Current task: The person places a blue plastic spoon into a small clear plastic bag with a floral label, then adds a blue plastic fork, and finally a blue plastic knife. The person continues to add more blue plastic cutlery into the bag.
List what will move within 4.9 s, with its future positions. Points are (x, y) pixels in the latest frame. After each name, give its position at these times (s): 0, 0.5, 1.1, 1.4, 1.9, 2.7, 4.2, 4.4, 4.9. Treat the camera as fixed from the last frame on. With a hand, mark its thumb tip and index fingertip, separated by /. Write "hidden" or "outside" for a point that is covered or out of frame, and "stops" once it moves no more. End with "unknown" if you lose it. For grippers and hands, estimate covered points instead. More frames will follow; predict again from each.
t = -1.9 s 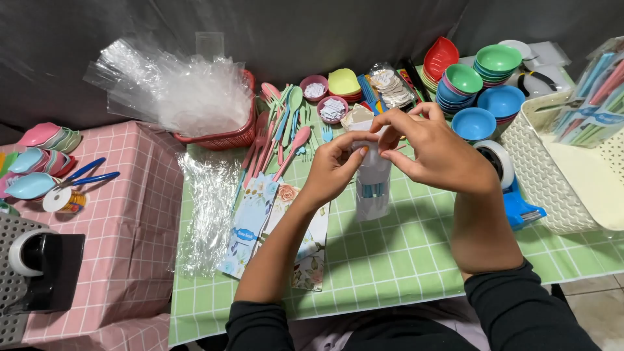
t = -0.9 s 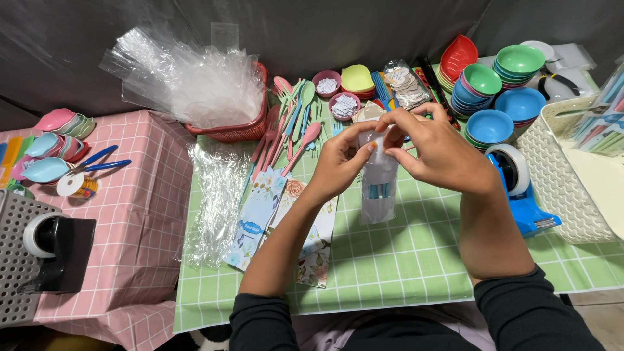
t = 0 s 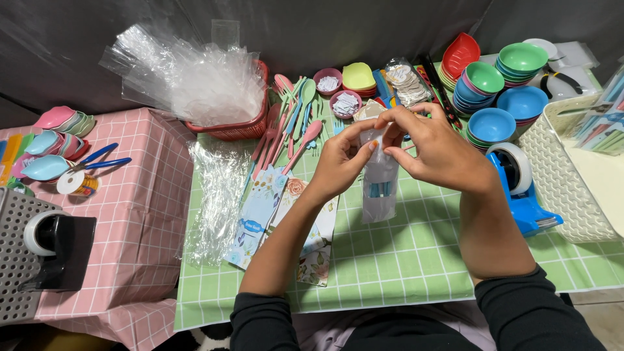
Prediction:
clear packet of blue cutlery with card: (378, 178) (377, 176) (376, 173) (376, 164) (368, 153) (363, 140) (370, 119) (379, 121) (385, 124)
left hand: (375, 141)/(383, 116) (373, 139)/(381, 116) (373, 138)/(384, 113) (367, 136)/(379, 113) (364, 131)/(363, 109) (357, 126)/(352, 112) (377, 141)/(371, 111) (386, 150)/(346, 99) (384, 149)/(368, 104)
right hand: (389, 153)/(377, 129) (386, 153)/(376, 124) (380, 148)/(383, 111) (377, 145)/(377, 111) (371, 156)/(363, 82) (374, 126)/(371, 109) (385, 104)/(399, 88) (396, 95)/(413, 81) (401, 106)/(406, 95)

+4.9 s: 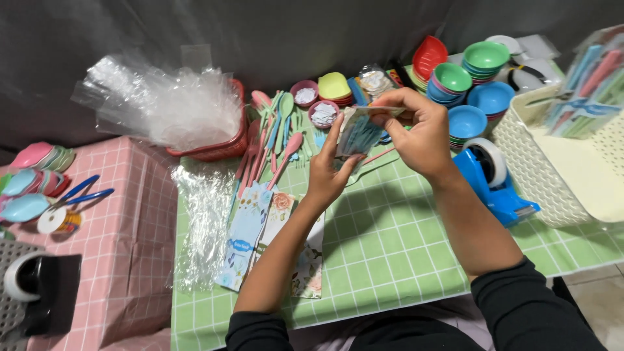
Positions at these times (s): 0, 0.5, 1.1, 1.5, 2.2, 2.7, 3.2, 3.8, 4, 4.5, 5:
clear packet of blue cutlery with card: (361, 132) (576, 117) (602, 103) stops
blue floral label card: (244, 236) (244, 236) (244, 236) (244, 236) (244, 236) (249, 227) (255, 219) (257, 216) (259, 216) (344, 204) (363, 179)
left hand: (361, 156)/(340, 115) (366, 173)/(375, 165) (365, 173)/(373, 166) (365, 172)/(373, 165) (344, 149)/(352, 142) (292, 188)/(286, 170) (272, 244)/(252, 228) (270, 237)/(261, 225) (269, 237)/(268, 224) (332, 229)/(319, 210) (238, 218)/(208, 205)
right hand: (371, 114)/(374, 104) outside outside outside (372, 171)/(362, 160) (373, 169)/(374, 163) (367, 174)/(362, 166) (365, 177)/(360, 170) (365, 177)/(360, 172) (356, 222)/(350, 209) (367, 174)/(368, 182)

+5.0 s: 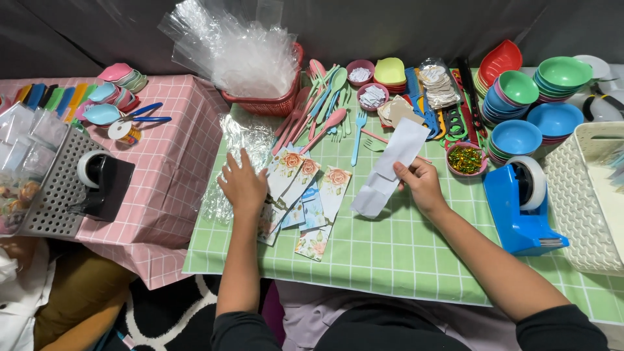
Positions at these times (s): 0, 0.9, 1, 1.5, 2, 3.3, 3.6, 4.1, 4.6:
blue floral label card: (390, 168) (402, 168) (401, 169) (410, 172) (405, 171) (386, 178) (386, 169) (394, 149) (400, 156)
small clear plastic bag: (244, 156) (257, 143) (252, 145) (268, 127) (371, 167) (360, 171) (355, 159) (316, 113) (309, 111)
left hand: (265, 171)/(242, 152) (258, 165)/(240, 130) (248, 176)/(239, 165) (279, 171)/(279, 168) (368, 180)/(370, 172) (348, 172)/(377, 159) (362, 171)/(352, 143) (345, 159)/(338, 135) (342, 157)/(330, 132)
right hand: (394, 163)/(394, 171) (407, 151)/(404, 154) (407, 156)/(400, 155) (414, 151)/(434, 123) (405, 154)/(400, 157) (399, 185)/(398, 198) (393, 179)/(398, 195) (412, 191)/(389, 190) (401, 177)/(419, 199)

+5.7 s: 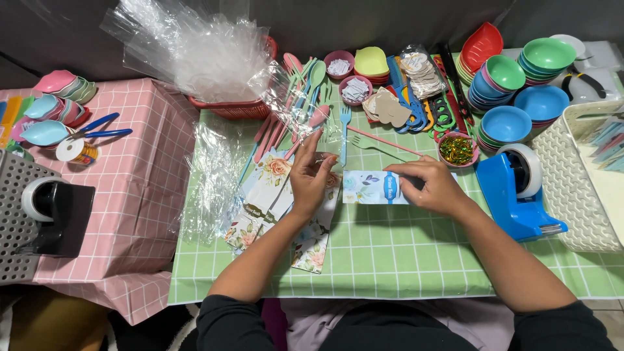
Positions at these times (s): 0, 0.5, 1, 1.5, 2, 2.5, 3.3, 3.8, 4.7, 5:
blue floral label card: (395, 187) (395, 178) (392, 176) (387, 175) (375, 180) (374, 181) (372, 180) (357, 164) (346, 140) (351, 133)
small clear plastic bag: (293, 110) (295, 110) (293, 110) (294, 109) (313, 129) (311, 123) (319, 128) (325, 131) (336, 129) (344, 119)
left hand: (332, 156)/(316, 130) (335, 158)/(319, 130) (336, 160)/(320, 132) (338, 162)/(322, 130) (358, 177)/(331, 139) (358, 177)/(335, 139) (361, 181)/(357, 153) (353, 174)/(350, 152) (371, 189)/(370, 166) (365, 185)/(355, 149)
right hand: (400, 180)/(385, 168) (405, 173)/(393, 159) (400, 172)/(391, 158) (397, 171)/(387, 159) (385, 178)/(388, 168) (385, 176)/(374, 171) (386, 178)/(377, 177) (385, 180)/(386, 183) (378, 192)/(377, 158) (382, 186)/(379, 162)

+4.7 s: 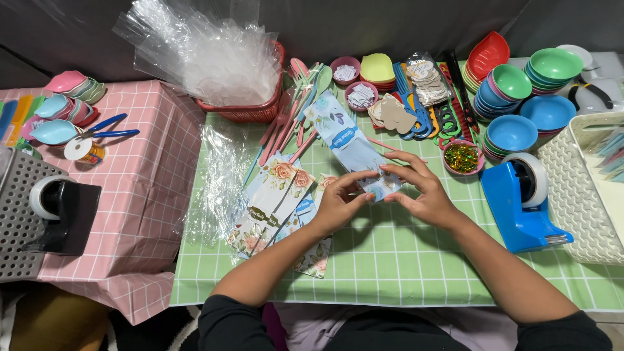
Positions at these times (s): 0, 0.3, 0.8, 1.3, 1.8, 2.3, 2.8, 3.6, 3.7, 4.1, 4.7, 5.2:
blue floral label card: (351, 145) (357, 139) (347, 147) (352, 145) (343, 153) (340, 158) (322, 150) (421, 174) (464, 208) (377, 224) (335, 178) (283, 150)
small clear plastic bag: (341, 135) (350, 125) (343, 141) (349, 141) (343, 153) (340, 158) (325, 153) (421, 174) (464, 208) (377, 224) (335, 178) (283, 150)
left hand: (375, 195)/(374, 171) (369, 190)/(359, 154) (353, 177)/(346, 150) (364, 185)/(354, 151) (344, 170)/(330, 142) (354, 180)/(341, 146) (342, 169)/(321, 139) (353, 192)/(365, 179) (320, 166)/(341, 164) (377, 207)/(375, 170) (332, 165)/(330, 144) (275, 141)/(255, 120)
right hand: (382, 197)/(381, 163) (386, 192)/(384, 168) (383, 193)/(378, 174) (386, 188)/(379, 168) (384, 192)/(377, 178) (382, 190)/(380, 185) (413, 165)/(408, 152) (454, 145)/(456, 137) (451, 146)/(453, 136) (399, 175)/(401, 153) (396, 177)/(392, 165) (401, 171)/(391, 165)

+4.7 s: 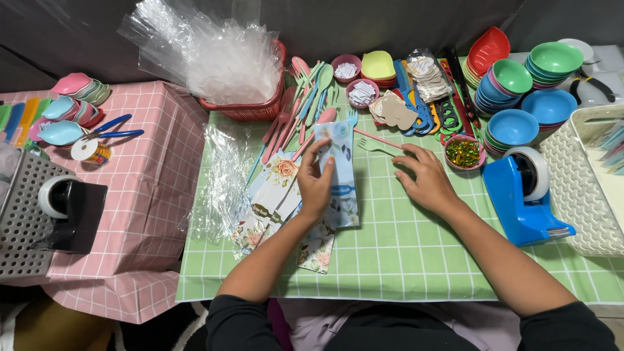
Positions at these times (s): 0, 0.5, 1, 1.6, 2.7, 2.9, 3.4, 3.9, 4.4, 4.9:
blue floral label card: (337, 175) (285, 147) (305, 156) (309, 158) (330, 172) (331, 172) (333, 174) (333, 178) (323, 168) (323, 147)
small clear plastic bag: (337, 175) (285, 147) (305, 156) (309, 158) (330, 169) (331, 169) (333, 171) (332, 175) (322, 166) (323, 145)
blue plastic spoon: hidden hidden hidden hidden (364, 30) (387, 31) (369, 50) (344, 82) (321, 129) (326, 120)
green plastic fork: (385, 151) (382, 148) (374, 166) hidden (375, 150) stops
pink plastic chopstick: (385, 141) (380, 142) (355, 129) hidden (378, 146) stops
left hand: (334, 162)/(332, 141) (277, 139)/(257, 118) (300, 147)/(288, 126) (302, 148)/(290, 128) (326, 155)/(308, 129) (326, 156)/(306, 130) (328, 162)/(315, 136) (329, 163)/(311, 138) (319, 155)/(296, 131) (327, 153)/(288, 125)
right hand: (398, 173)/(394, 162) (403, 168)/(393, 162) (367, 144)/(364, 136) (322, 77)/(312, 72) outside outside outside (342, 42)/(346, 34) (307, 90)/(310, 84) (320, 92)/(318, 85)

